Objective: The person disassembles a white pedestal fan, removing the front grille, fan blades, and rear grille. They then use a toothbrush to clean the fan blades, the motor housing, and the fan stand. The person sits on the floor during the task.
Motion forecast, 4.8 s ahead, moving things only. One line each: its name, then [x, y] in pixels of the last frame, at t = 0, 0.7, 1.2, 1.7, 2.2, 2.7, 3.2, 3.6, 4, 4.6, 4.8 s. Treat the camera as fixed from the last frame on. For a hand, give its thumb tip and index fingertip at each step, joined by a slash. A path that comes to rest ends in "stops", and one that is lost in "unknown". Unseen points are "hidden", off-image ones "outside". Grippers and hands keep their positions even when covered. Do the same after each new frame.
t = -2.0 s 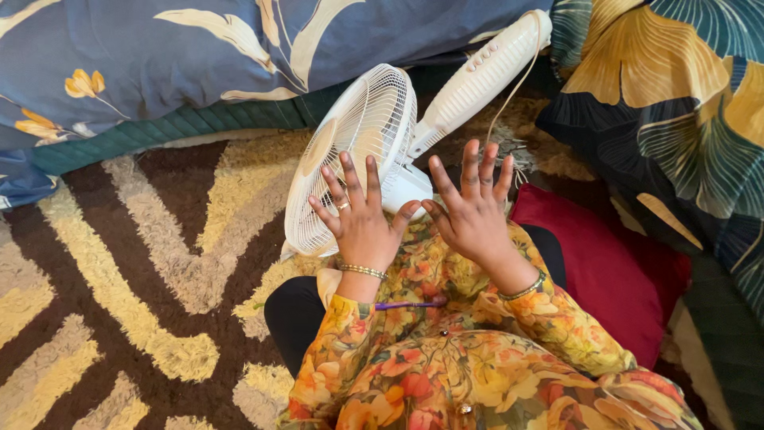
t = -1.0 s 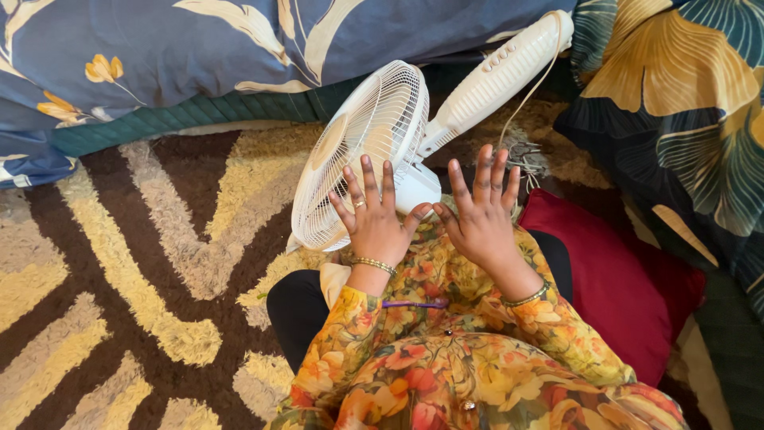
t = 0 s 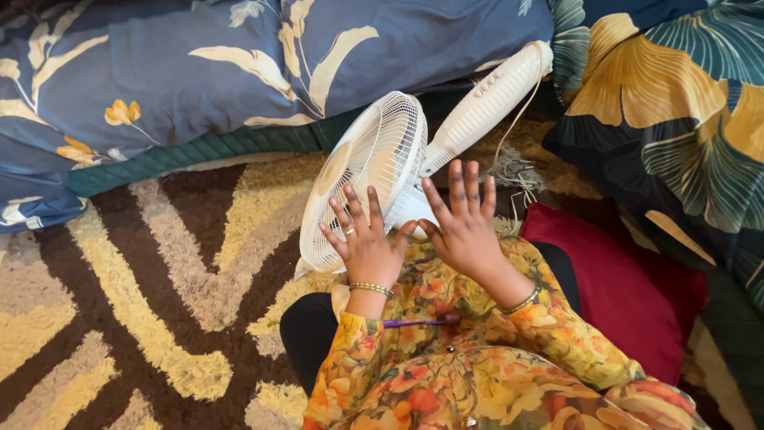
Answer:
white pedestal fan body: [412, 170] [416, 158] [415, 181] [427, 189] [429, 192] [439, 198] [439, 202] [438, 192] [445, 182] stops
front wire grille with round badge: [334, 174] [344, 178] [354, 188] [381, 189] [383, 188] [403, 195] [407, 203] [417, 185] [434, 171] stops
thin white retaining ring: [362, 183] [365, 179] [377, 198] [403, 200] [405, 200] [416, 204] [418, 209] [429, 198] [437, 190] [431, 184] [434, 184]
white three-blade fan rotor: [364, 179] [373, 173] [378, 190] [398, 194] [398, 194] [411, 200] [414, 208] [422, 193] [436, 181] [433, 175] [438, 175]
left hand: [414, 222]/[367, 188] [297, 177]/[307, 155] [338, 211]/[337, 184] [326, 207]/[300, 199] [310, 224]/[316, 243] [302, 232]/[311, 246] [314, 249]/[304, 246] [267, 409]/[253, 399] [274, 380]/[267, 376] [217, 230]/[247, 206] [286, 163]/[286, 159]
right hand: [422, 220]/[428, 178] [313, 149]/[311, 111] [373, 172]/[369, 152] [451, 208]/[437, 182] [477, 216]/[465, 199] [460, 156]/[491, 128] [457, 158]/[490, 127] [467, 147]/[502, 119] [476, 145]/[497, 113] [479, 166]/[493, 133] [484, 161]/[497, 128]

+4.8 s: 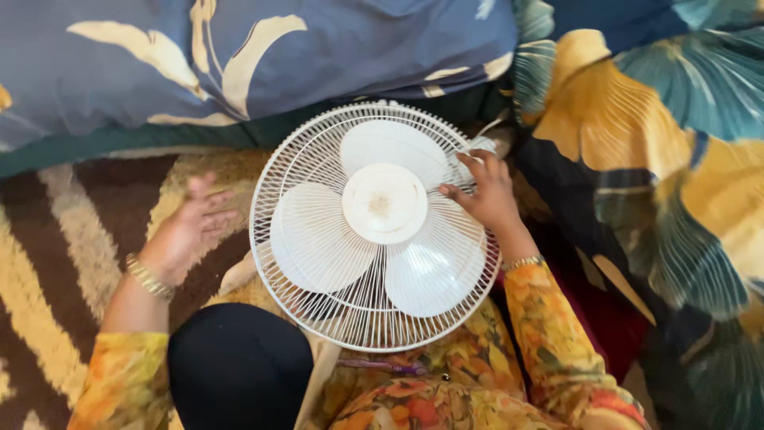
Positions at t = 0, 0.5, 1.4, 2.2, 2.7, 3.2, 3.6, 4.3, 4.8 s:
white pedestal fan body: [392, 219] [401, 231] [372, 231] [408, 235] [403, 233] [406, 226] [409, 225] [414, 233] [393, 247]
front wire grille with round badge: [383, 209] [389, 229] [359, 237] [414, 226] [407, 231] [411, 229] [406, 225] [415, 243] [366, 279]
thin white retaining ring: [377, 227] [390, 245] [367, 241] [398, 235] [396, 237] [400, 232] [399, 233] [402, 245] [372, 264]
purple toothbrush: [382, 365] [382, 365] hidden hidden [278, 415] [266, 345] [314, 365] [200, 314] [377, 144]
white three-blade fan rotor: [382, 216] [388, 236] [361, 239] [408, 235] [400, 237] [405, 232] [403, 231] [409, 244] [369, 271]
left hand: [205, 189]/[216, 177] [297, 181]/[278, 176] [247, 241]/[241, 241] [352, 405]/[347, 385] outside [284, 375]/[270, 380] [314, 380]/[300, 383] [211, 344]/[206, 337] [355, 176]/[349, 147]
right hand: [442, 192]/[459, 157] [463, 182]/[485, 157] [444, 156]/[467, 166] [509, 185]/[518, 192] [503, 184]/[507, 207] [502, 174]/[513, 196] [495, 167]/[507, 186] [506, 191]/[514, 199] [463, 229]/[480, 196]

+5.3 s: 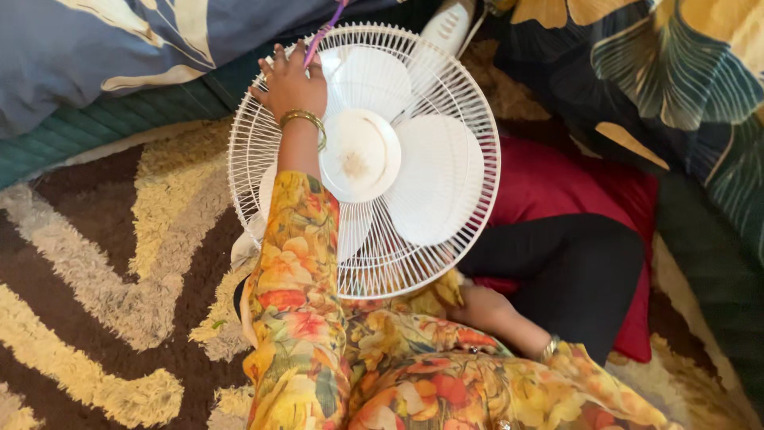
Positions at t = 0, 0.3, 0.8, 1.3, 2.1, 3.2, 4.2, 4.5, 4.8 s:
white pedestal fan body: [376, 149] [375, 160] [395, 174] [419, 184] [411, 194] [405, 193] [411, 199] stops
front wire grille with round badge: [359, 156] [354, 168] [377, 202] [393, 212] [392, 226] stops
thin white retaining ring: [364, 161] [359, 167] [370, 183] [389, 196] [397, 207] stops
purple toothbrush: [325, 30] [323, 36] [384, 65] [387, 68] [328, 31] [311, 20] [307, 14] stops
white three-blade fan rotor: [363, 162] [358, 171] [376, 196] [390, 206] [389, 218] stops
left hand: [314, 60]/[302, 40] [310, 69]/[299, 48] [358, 96]/[346, 66] [364, 111]/[349, 82] [316, 64]/[308, 79] stops
right hand: [451, 306]/[463, 291] [534, 224]/[546, 204] [615, 145]/[636, 145] [381, 35]/[410, 38] [343, 56]/[363, 65] [351, 62]/[366, 64] [349, 53]/[367, 63] stops

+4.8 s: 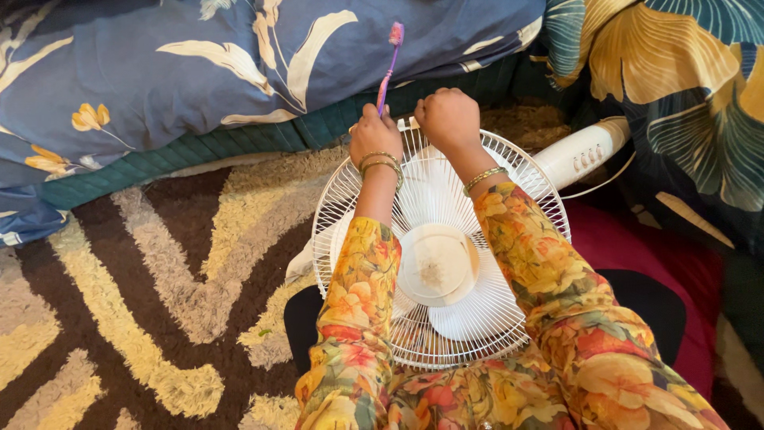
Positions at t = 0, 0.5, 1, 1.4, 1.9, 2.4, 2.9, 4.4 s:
front wire grille with round badge: [437, 259] [435, 259] [433, 263] [431, 268] [432, 264] [432, 264] [432, 264] [413, 262]
thin white retaining ring: [441, 242] [439, 242] [437, 246] [433, 252] [431, 260] [431, 271] [403, 294] [133, 312]
purple toothbrush: [389, 69] [388, 69] [394, 77] [401, 85] [406, 106] [420, 139] [363, 181] hidden
left hand: [387, 107]/[377, 120] [386, 107]/[377, 120] [390, 113]/[381, 124] [393, 122]/[384, 132] [392, 144]/[383, 147] [405, 169]/[394, 172] [357, 216]/[346, 231] outside/[131, 429]
right hand: [420, 102]/[432, 113] [420, 102]/[432, 112] [415, 114]/[430, 127] [412, 119]/[426, 130] [415, 147]/[425, 146] [424, 167]/[425, 153] [478, 217]/[490, 199] [408, 269]/[423, 227]

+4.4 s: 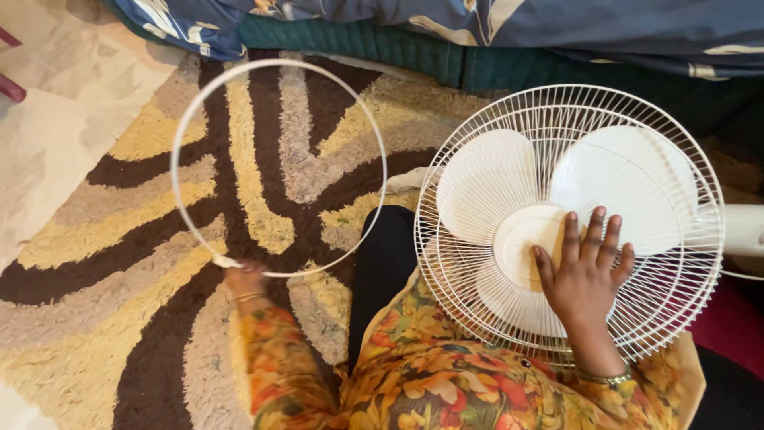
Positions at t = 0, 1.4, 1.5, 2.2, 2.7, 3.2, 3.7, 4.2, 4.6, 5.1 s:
white pedestal fan body: [585, 223] [585, 223] [585, 223] [585, 223] [585, 223] [606, 229] [594, 233] [596, 231] [587, 231] [579, 220]
front wire grille with round badge: [547, 242] [553, 257] [552, 256] [552, 268] [455, 199] [358, 121] [327, 123] [364, 135] [368, 139] [379, 132]
thin white retaining ring: [279, 168] [348, 164] stops
purple toothbrush: hidden [413, 182] [411, 183] [385, 177] [325, 215] [320, 233] [323, 236] [312, 215] [317, 200] [363, 164]
white three-blade fan rotor: [547, 222] [547, 222] [547, 222] [547, 222] [547, 222] [564, 229] [548, 234] [547, 231] [541, 228] [542, 219]
round white blade cap: hidden hidden hidden [588, 225] [588, 225] [576, 226] [547, 226] [545, 223] [544, 223] [549, 216]
left hand: [219, 252]/[238, 256] [421, 206]/[426, 202] [421, 207]/[426, 202] [394, 207]/[410, 206] [357, 235]/[372, 220] [334, 225]/[350, 213] [325, 210]/[335, 192] [324, 204]/[339, 208] [334, 193]/[341, 199] [387, 176]/[391, 173]
right hand: [539, 246]/[574, 215] [690, 269]/[740, 250] [688, 282]/[738, 260] outside outside/[756, 160] [548, 250]/[569, 218] [534, 253]/[549, 224] [530, 251]/[546, 223] [526, 250]/[544, 225] [531, 244]/[542, 219]

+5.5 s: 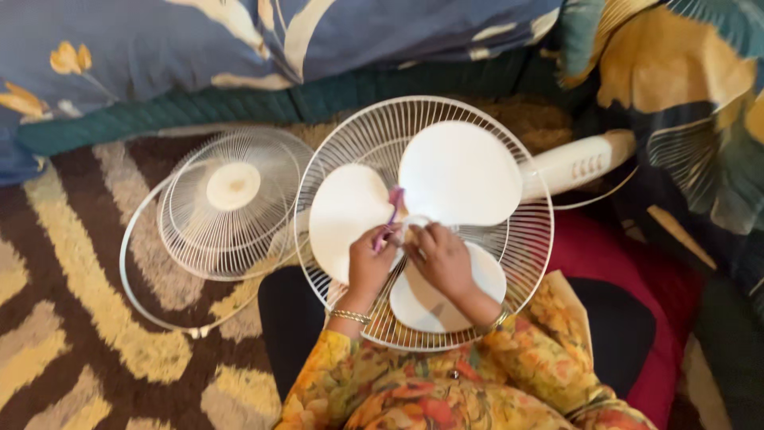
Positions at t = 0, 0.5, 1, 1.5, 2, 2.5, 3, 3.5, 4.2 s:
purple toothbrush: [389, 219] [413, 210] [404, 200] [401, 205] [399, 229] [395, 231] [329, 226] [342, 222] [354, 226]
white three-blade fan rotor: [414, 229] [425, 218] [424, 215] [412, 223] [406, 221] [403, 218] [405, 213] [406, 207] [404, 224]
round white blade cap: [413, 233] [425, 224] [423, 220] [410, 225] [409, 220] [404, 218] [405, 214] [401, 206] [397, 224]
left hand: [397, 234]/[399, 223] [398, 224]/[396, 194] [404, 215]/[406, 190] [394, 224]/[404, 198] [387, 235]/[394, 210] [383, 242]/[389, 217] [351, 224]/[318, 211] [367, 230]/[328, 217] [371, 237]/[330, 219]
right hand: [406, 244]/[414, 226] [427, 247]/[415, 230] [406, 238]/[425, 229] [405, 240]/[414, 233] [415, 243]/[422, 222] [400, 236]/[418, 227] [400, 224]/[423, 220] [396, 199]/[418, 205] [406, 236]/[419, 218]

